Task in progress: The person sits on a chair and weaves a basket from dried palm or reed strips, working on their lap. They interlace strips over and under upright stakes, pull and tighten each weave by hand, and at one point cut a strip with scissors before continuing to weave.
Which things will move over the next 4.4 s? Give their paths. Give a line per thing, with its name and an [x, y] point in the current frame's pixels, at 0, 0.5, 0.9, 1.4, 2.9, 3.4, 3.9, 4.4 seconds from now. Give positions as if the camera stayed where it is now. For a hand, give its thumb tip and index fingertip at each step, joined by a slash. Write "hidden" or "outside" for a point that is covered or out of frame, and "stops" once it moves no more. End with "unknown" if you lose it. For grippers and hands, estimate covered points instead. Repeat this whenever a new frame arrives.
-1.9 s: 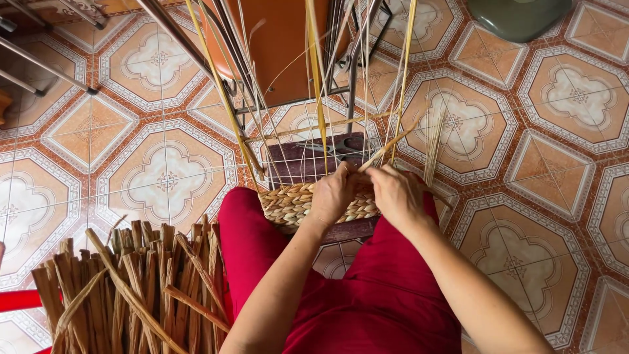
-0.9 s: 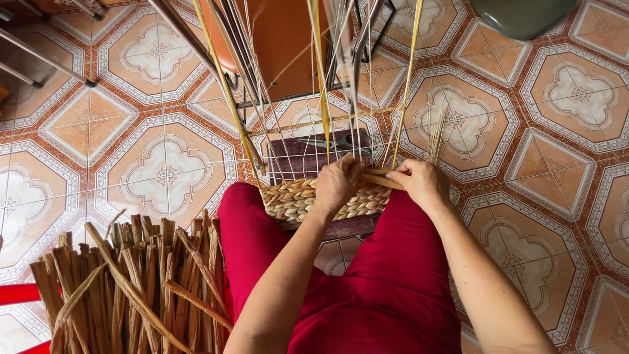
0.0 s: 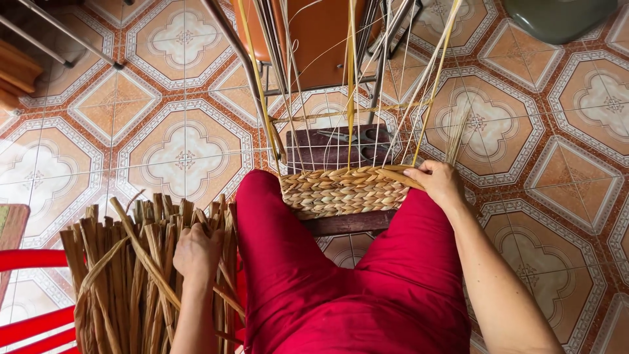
long tan dried reed strip: [220, 264] [292, 216] [333, 207] outside [448, 139] [425, 149] [506, 166] [438, 211]
tan reed strip with thin crooked tip: [398, 177] [401, 179] [412, 180] [427, 185] [471, 195] [444, 211] [403, 187] [417, 175]
left hand: [221, 231]/[202, 235] [360, 182]/[357, 170] [387, 177]/[388, 170] [380, 163]/[374, 163] [388, 162]/[382, 159] [385, 157]/[386, 156] [386, 157]/[384, 150] [394, 161]/[391, 162]
right hand: [407, 171]/[418, 179] [412, 176]/[420, 174] [446, 170]/[442, 165] outside [418, 160]/[416, 154] [425, 158]/[419, 157] [440, 161]/[432, 162] [426, 172]/[431, 174]

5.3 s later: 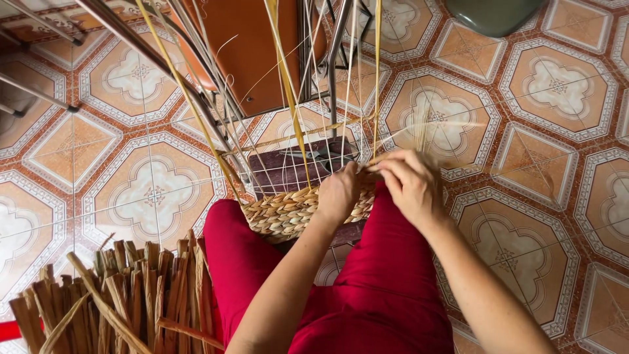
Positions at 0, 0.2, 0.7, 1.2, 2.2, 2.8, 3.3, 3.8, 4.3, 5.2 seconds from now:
long tan dried reed strip: [418, 133] [441, 154] [477, 168] [381, 184] [410, 141] [360, 136] [387, 130] [468, 176] [316, 142] [350, 271]
tan reed strip with thin crooked tip: [371, 169] [382, 145] [391, 151] [378, 175] [391, 194] [399, 203] [405, 202] [418, 212] [386, 174] [351, 142]
left hand: [363, 178]/[353, 177] [353, 174]/[351, 174] [365, 166]/[362, 165] [369, 168]/[363, 170] [375, 178]/[366, 179] [376, 165]/[363, 174] [358, 153]/[361, 148] [382, 177]/[380, 163] [377, 169]/[367, 165] [371, 162]/[351, 142]
right hand: [379, 175]/[380, 171] [373, 173]/[368, 161] [401, 172]/[392, 171] [386, 176]/[389, 171] [389, 162]/[387, 159] [381, 154]/[375, 145] [406, 155]/[402, 160] [441, 170]/[430, 170] [392, 174]/[388, 170] [376, 172]/[372, 160]

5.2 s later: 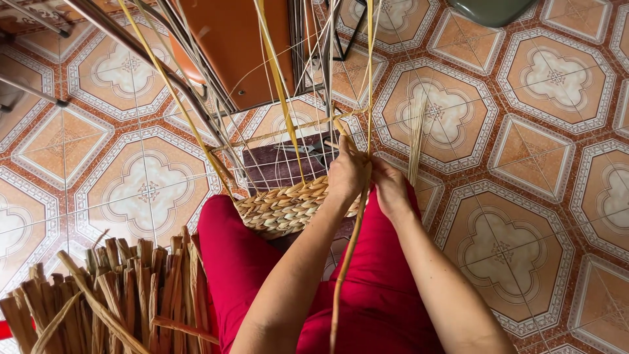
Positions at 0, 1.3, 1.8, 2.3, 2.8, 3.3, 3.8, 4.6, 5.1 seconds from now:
long tan dried reed strip: [344, 265] [376, 257] [330, 183] [333, 115] [268, 183] [257, 182] [250, 186] [333, 205] [316, 116]
tan reed strip with thin crooked tip: [344, 136] [325, 226] [289, 278] [309, 286] [307, 285] [341, 305] [315, 135] [344, 127] [343, 119]
left hand: [364, 156]/[344, 137] [315, 253]/[318, 250] [342, 187]/[349, 178] [355, 171]/[354, 182] [330, 179]/[330, 170] [341, 181]/[333, 173] [279, 171]/[313, 172] [336, 220]/[345, 209] [353, 164]/[343, 166]
right hand: [369, 166]/[365, 154] [370, 178]/[372, 161] [363, 170]/[358, 160] [363, 160]/[358, 156] [356, 163]/[358, 159] [366, 160]/[363, 156] [347, 160]/[350, 160] [354, 159]/[353, 156] [355, 159]/[353, 154]

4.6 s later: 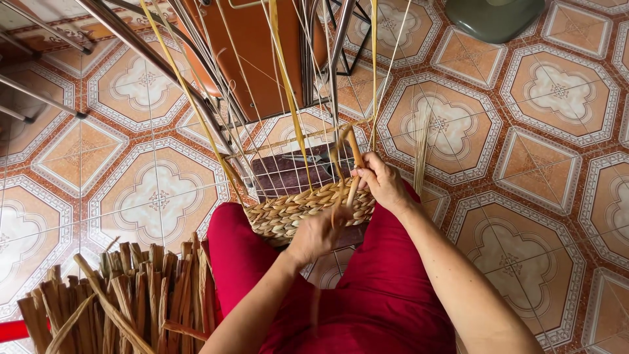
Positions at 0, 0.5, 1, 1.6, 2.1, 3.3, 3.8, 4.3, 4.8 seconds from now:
long tan dried reed strip: [339, 211] [324, 125] [332, 210] [331, 201] [338, 199] [289, 146] [282, 227] [268, 215] [258, 204]
tan reed strip with thin crooked tip: [351, 136] [350, 128] [259, 151] [249, 242] [257, 224] [250, 209] [247, 265] [241, 268] [254, 246]
left hand: [342, 226]/[351, 216] [360, 172]/[349, 174] [342, 181]/[330, 159] [317, 208]/[316, 196] [348, 202]/[331, 189] [334, 178]/[334, 170] [345, 195]/[347, 183] [335, 210]/[335, 174] [316, 179]/[312, 188]
right hand: [361, 167]/[359, 165] [362, 167]/[359, 162] [356, 167]/[348, 166] [350, 165]/[352, 163] [349, 165]/[350, 163] [347, 167]/[347, 165] [345, 169]/[342, 172] [344, 166]/[346, 163] [333, 176]/[332, 175]

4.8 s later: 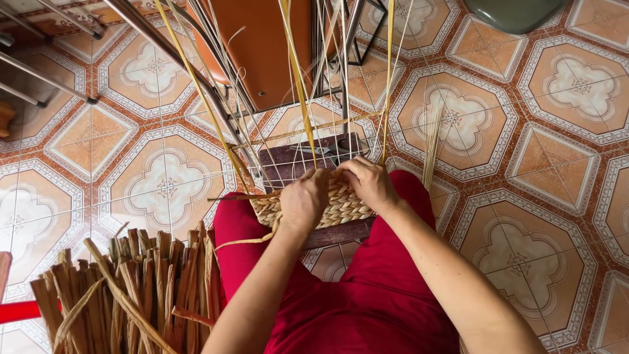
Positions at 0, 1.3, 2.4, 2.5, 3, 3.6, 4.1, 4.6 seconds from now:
long tan dried reed strip: [265, 197] [297, 228] [307, 162] [303, 138] [288, 172] [283, 193] [300, 190] [306, 173]
tan reed strip with thin crooked tip: [260, 239] [318, 179] [245, 232] [251, 233] [248, 250] [310, 210] [232, 229] [301, 124]
left hand: [324, 174]/[319, 182] [321, 192]/[304, 152] [325, 182]/[317, 174] [330, 185]/[324, 175] [336, 193]/[335, 177] [294, 198]/[293, 189] [298, 201]/[289, 195] [313, 176]/[308, 157]
right hand: [341, 171]/[340, 169] [337, 165]/[334, 165] [333, 170]/[333, 168] [335, 169]/[334, 163] [332, 170]/[327, 171] [324, 169]/[329, 167] [321, 189]/[319, 179] [328, 167]/[330, 161]

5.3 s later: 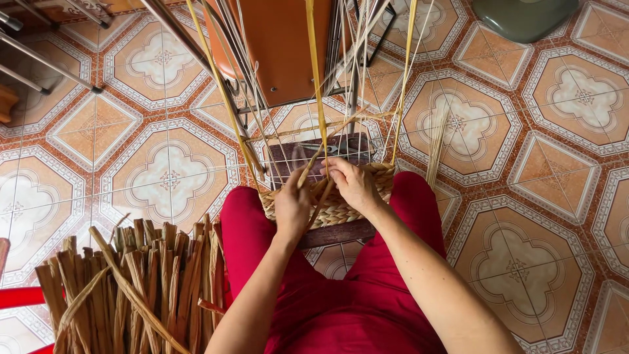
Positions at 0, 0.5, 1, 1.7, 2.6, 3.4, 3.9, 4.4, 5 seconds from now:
long tan dried reed strip: [307, 172] [324, 198] [310, 187] [299, 196] [291, 190] [289, 212] [287, 191] [282, 209] [280, 210]
tan reed strip with thin crooked tip: [324, 194] [264, 215] [235, 230] [249, 224] [234, 228] [304, 188] [232, 235] [253, 218] [251, 219]
left hand: [308, 181]/[309, 172] [322, 219]/[290, 203] [311, 175]/[302, 172] [314, 196]/[318, 183] [302, 193]/[297, 184] [293, 171]/[302, 176] [286, 194]/[274, 187] [174, 203]/[170, 192] [128, 245]/[114, 265]
right hand: [332, 169]/[325, 161] [335, 171]/[326, 162] [316, 181]/[317, 175] [321, 174]/[318, 172] [314, 184]/[311, 178] [314, 170]/[309, 169] [305, 178]/[302, 175] [306, 175]/[308, 172] [306, 176]/[308, 173]

